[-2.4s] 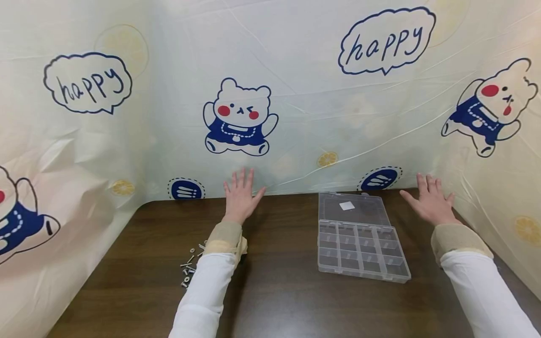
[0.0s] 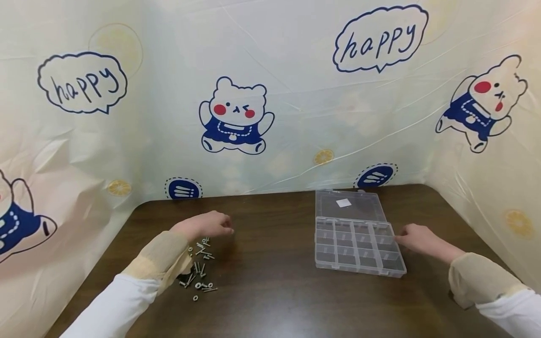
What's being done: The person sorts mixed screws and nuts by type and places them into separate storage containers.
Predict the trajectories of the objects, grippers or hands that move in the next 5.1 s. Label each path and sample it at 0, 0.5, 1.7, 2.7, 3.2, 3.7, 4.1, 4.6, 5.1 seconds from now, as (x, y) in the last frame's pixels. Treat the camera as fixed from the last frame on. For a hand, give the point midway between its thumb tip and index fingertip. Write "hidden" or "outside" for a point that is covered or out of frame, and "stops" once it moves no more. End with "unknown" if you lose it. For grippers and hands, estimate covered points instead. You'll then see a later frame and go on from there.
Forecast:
small silver screw: (208, 255) (208, 255) hidden hidden hidden (228, 239) (236, 232) (258, 223) (279, 217)
left hand: (224, 232) (214, 234) (203, 252) (205, 258) (207, 259) (218, 241) (229, 232) (250, 221) (272, 215)

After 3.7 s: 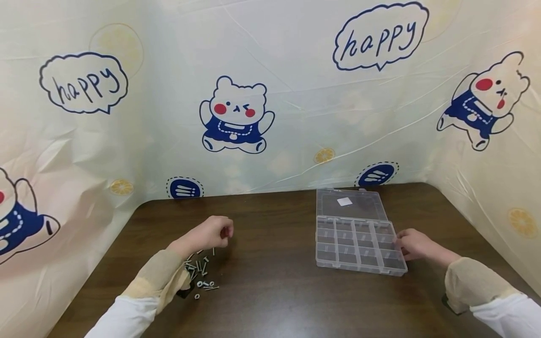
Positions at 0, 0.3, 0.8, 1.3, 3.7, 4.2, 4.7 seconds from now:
small silver screw: (229, 238) (237, 231) (259, 222) (279, 216) hidden (324, 233) (324, 233)
left hand: (219, 240) (230, 231) (251, 220) (272, 214) (314, 216) (286, 214) (260, 218)

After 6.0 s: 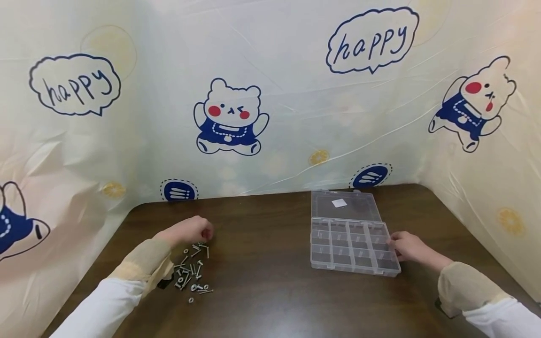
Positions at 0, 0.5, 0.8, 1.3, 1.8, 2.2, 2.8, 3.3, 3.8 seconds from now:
silver bolt: hidden hidden hidden (217, 237) (239, 224) (259, 216) (291, 206) (308, 203) (316, 210)
left hand: (198, 241) (196, 246) (196, 247) (206, 238) (228, 224) (249, 216) (280, 205) (299, 203) (308, 210)

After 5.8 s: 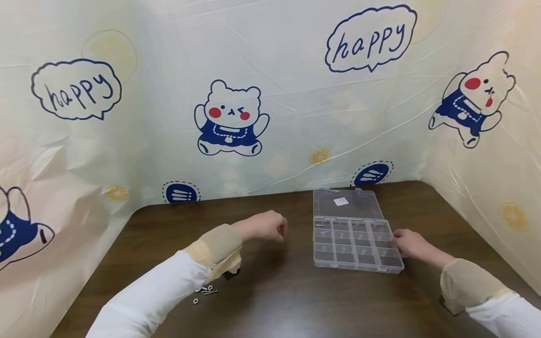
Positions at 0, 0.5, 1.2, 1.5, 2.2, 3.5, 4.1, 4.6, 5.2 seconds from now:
silver bolt: hidden hidden hidden hidden hidden (227, 279) (255, 264) (276, 244) (294, 224)
left hand: (276, 239) (257, 252) (221, 273) (210, 285) (198, 290) (214, 280) (245, 265) (267, 246) (285, 225)

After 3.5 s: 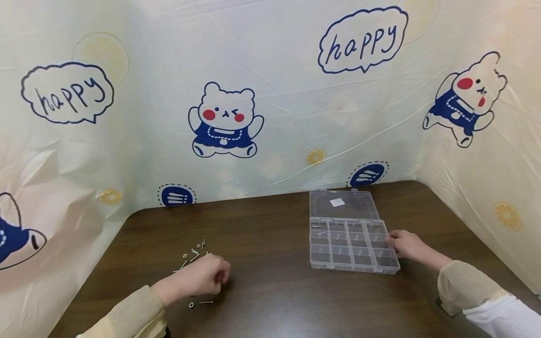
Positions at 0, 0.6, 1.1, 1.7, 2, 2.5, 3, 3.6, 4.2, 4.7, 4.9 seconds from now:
silver bolt: (222, 283) (251, 267) (272, 246) (289, 226) (297, 220) (307, 214) (313, 213) (319, 214) (320, 224) stops
left hand: (209, 284) (241, 268) (263, 248) (281, 227) (289, 220) (297, 214) (304, 212) (310, 213) (290, 216) (263, 219) (249, 221)

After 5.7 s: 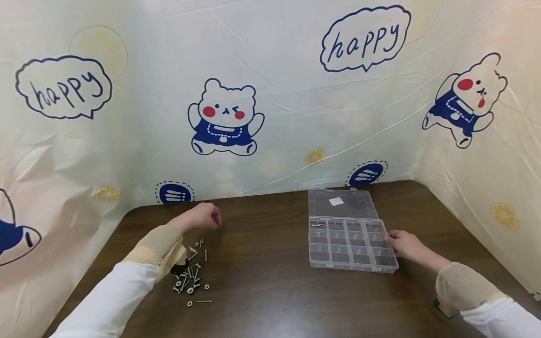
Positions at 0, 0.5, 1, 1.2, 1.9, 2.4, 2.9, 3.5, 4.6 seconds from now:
small silver nut: (197, 243) (197, 243) (199, 243) (200, 243) (203, 242) (215, 230) (236, 224) (264, 223) (301, 215)
left hand: (209, 226) (190, 235) (189, 243) (190, 244) (193, 241) (204, 228) (225, 223) (254, 221) (292, 214)

